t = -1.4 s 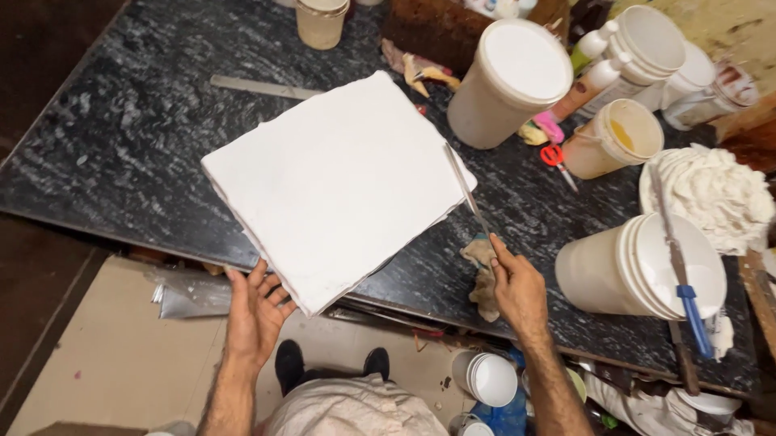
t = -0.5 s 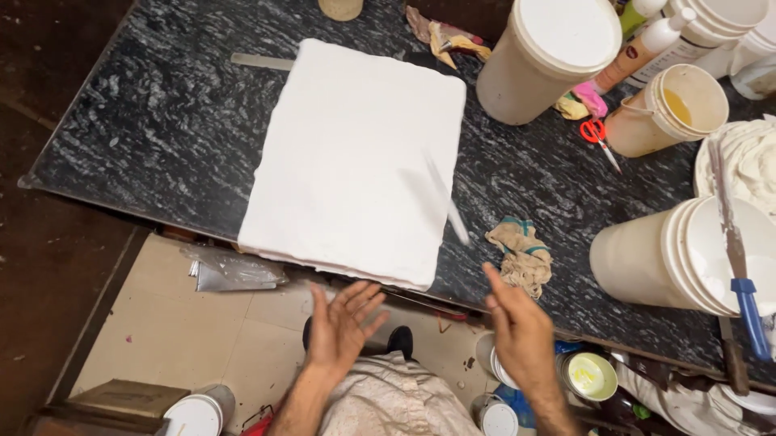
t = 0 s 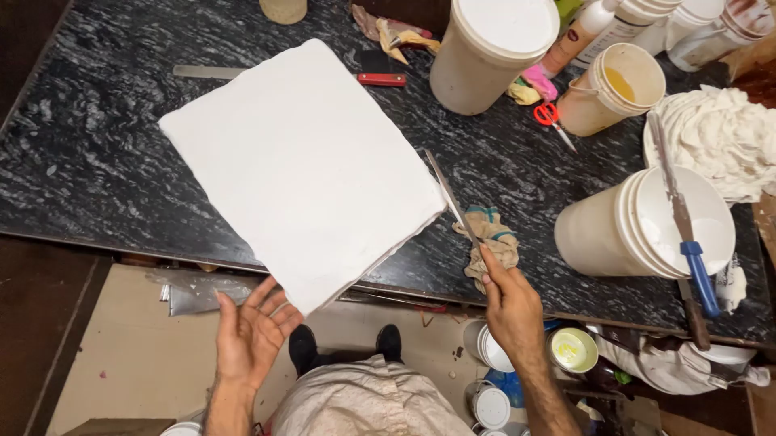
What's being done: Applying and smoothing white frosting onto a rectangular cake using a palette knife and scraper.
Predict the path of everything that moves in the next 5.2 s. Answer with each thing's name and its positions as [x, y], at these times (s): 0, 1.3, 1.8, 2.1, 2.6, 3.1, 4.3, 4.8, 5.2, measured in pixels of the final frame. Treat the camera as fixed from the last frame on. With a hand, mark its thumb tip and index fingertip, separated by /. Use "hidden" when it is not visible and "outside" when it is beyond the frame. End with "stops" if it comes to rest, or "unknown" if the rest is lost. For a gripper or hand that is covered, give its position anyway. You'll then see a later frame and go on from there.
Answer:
rectangular white frosted cake: [303, 172] [315, 178] [314, 180] [315, 181] [318, 182] [311, 180] [319, 173] [317, 174] [317, 167]
long black-handled palette knife: [466, 224] [476, 213] [457, 196] [401, 226] [444, 196] [326, 284] [441, 230] [447, 218] [417, 233]
left hand: [211, 293]/[276, 277] [193, 303]/[261, 276] [185, 306]/[254, 277] [202, 304]/[262, 279] [211, 306]/[267, 281] [233, 316]/[279, 286] [244, 300]/[303, 288] [252, 301]/[307, 290] [259, 301]/[313, 286]
right hand: [484, 278]/[483, 248] [494, 274]/[495, 240] [480, 249]/[477, 219] [444, 271]/[432, 241] [469, 242]/[461, 211] [385, 326]/[363, 291] [463, 284]/[459, 252] [470, 273]/[464, 243] [448, 286]/[440, 254]

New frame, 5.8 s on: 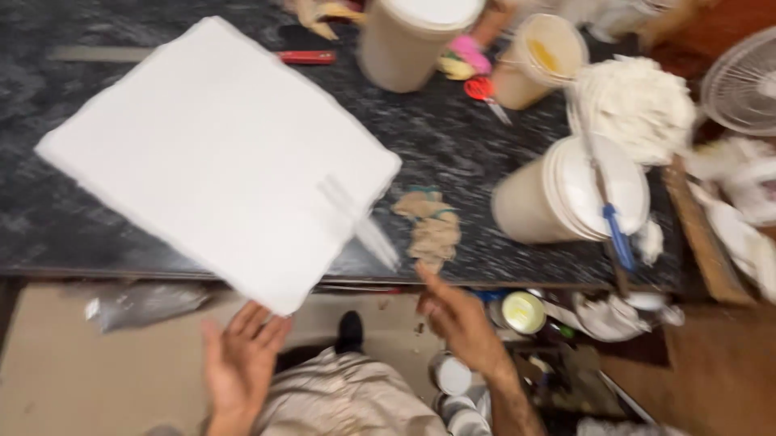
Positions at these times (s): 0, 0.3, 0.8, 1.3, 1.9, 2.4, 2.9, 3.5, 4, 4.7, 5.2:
rectangular white frosted cake: [224, 163] [238, 163] [241, 157] [211, 165] [242, 194] [208, 216] [203, 202] [181, 144] [228, 143] [219, 194] [189, 225]
long black-handled palette knife: [388, 254] [609, 216] [583, 274] [530, 267] [349, 204] [219, 245] [300, 281] [571, 175] [570, 252] [379, 205] [225, 288]
left hand: [203, 324]/[261, 301] [215, 311]/[268, 299] [231, 299]/[282, 294] [240, 303]/[286, 291] [88, 291]/[144, 254] outside/[71, 255] outside/[70, 247] [178, 275]/[257, 247] [176, 278]/[249, 264] [18, 332]/[116, 279] [1, 350]/[99, 278]
right hand: [431, 306]/[426, 267] [578, 262]/[602, 237] [548, 337]/[576, 305] [523, 324]/[523, 296] [418, 262]/[396, 221] [297, 250]/[235, 250] [387, 281]/[329, 281] [543, 227]/[563, 198] [544, 304]/[565, 279] [432, 281]/[418, 249] [307, 299]/[234, 298]

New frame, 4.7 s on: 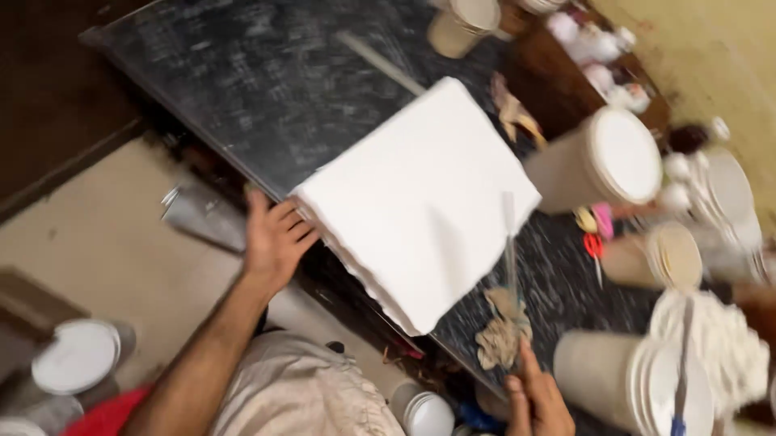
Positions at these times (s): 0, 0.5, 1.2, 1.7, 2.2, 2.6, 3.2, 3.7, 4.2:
rectangular white frosted cake: [416, 203] [397, 210] [407, 185] [423, 200] [429, 177] [374, 204] [369, 209] [389, 189] [463, 212]
long black-handled palette knife: [514, 297] [394, 270] [511, 329] outside [544, 391] [419, 260] [393, 289] [427, 352] [635, 427]
left hand: [251, 191]/[298, 199] [233, 193]/[294, 191] [291, 223]/[328, 230] [320, 259]/[328, 259] [247, 196]/[290, 193] [213, 173]/[271, 169] [206, 167]/[268, 169] [242, 168]/[285, 171] [358, 249]/[378, 267]
right hand: [515, 384]/[524, 352] [439, 324]/[405, 284] [512, 402]/[526, 370] outside outside/[531, 417] [446, 322]/[437, 287] [439, 327]/[402, 295] [467, 401]/[462, 369] outside

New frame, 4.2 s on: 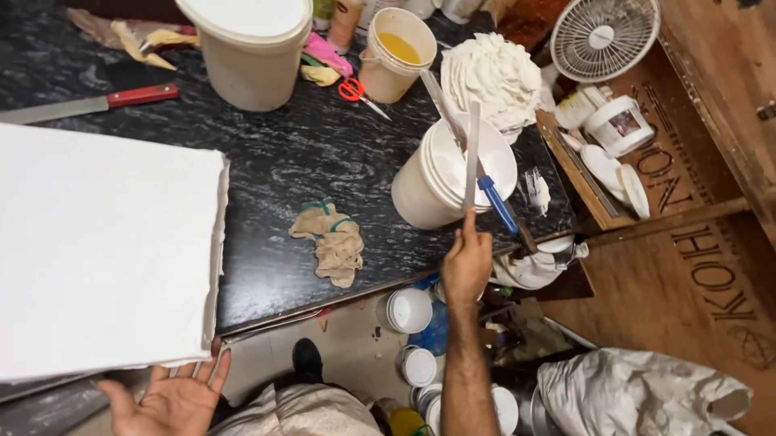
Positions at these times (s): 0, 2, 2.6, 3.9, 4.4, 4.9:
rectangular white frosted cake: [103, 248] [62, 253] [98, 274] [104, 249] stops
long black-handled palette knife: [470, 188] [441, 285] [153, 363] [360, 259] [370, 244] [377, 235]
blue-handled spatula: [473, 157] [473, 157] [473, 157] [473, 157] [484, 152] [473, 122]
left hand: [92, 382]/[178, 331] outside outside unknown
right hand: [459, 233]/[473, 210] [437, 338]/[447, 308] [233, 363]/[182, 361] [383, 304]/[361, 276] [493, 168]/[498, 153] [499, 139]/[493, 111]

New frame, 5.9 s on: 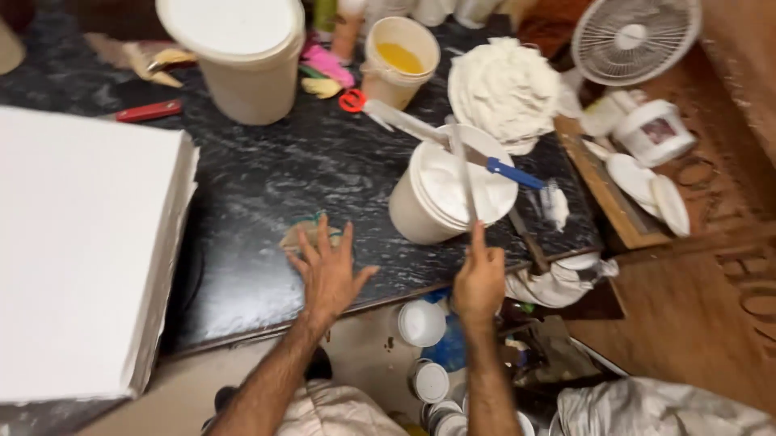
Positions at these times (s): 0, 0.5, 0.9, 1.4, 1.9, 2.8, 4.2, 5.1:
long black-handled palette knife: [469, 203] [470, 304] [596, 260] [528, 218] [499, 237] [509, 303] [552, 335] [518, 307]
beige rag with teal trim: [309, 242] [318, 252] [308, 275] [299, 271] [298, 280] [307, 266] [340, 266] [319, 259]
left hand: [377, 272]/[351, 226] [331, 267]/[328, 239] [305, 283]/[310, 257] [299, 279]/[302, 258] [302, 284]/[305, 261] [327, 264]/[305, 234] [501, 254]/[490, 190] [340, 263]/[319, 237]
right hand: [473, 253]/[484, 223] [464, 374]/[476, 334] [609, 293]/[589, 255] [538, 231]/[534, 218] [499, 303]/[507, 263] [541, 389]/[528, 334] [543, 374]/[546, 349] [544, 388]/[537, 339]

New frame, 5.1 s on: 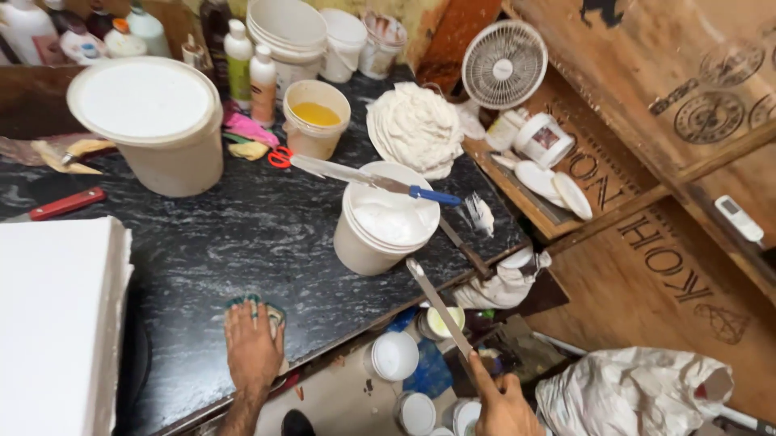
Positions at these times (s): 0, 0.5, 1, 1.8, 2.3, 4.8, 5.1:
long black-handled palette knife: [452, 327] [412, 291] [409, 389] outside [305, 279] [306, 257] [306, 257]
beige rag with teal trim: [261, 325] [252, 360] [250, 365] [244, 347] [267, 379] [311, 297] [340, 288]
left hand: [284, 324]/[260, 303] [266, 355]/[258, 329] [262, 344]/[248, 337] [232, 325]/[235, 323] [264, 356]/[257, 343] [312, 327]/[300, 299] [374, 362]/[358, 335]
right hand: [488, 395]/[473, 352] [418, 299]/[407, 307] [419, 414]/[405, 422] outside [328, 308]/[315, 285] unknown

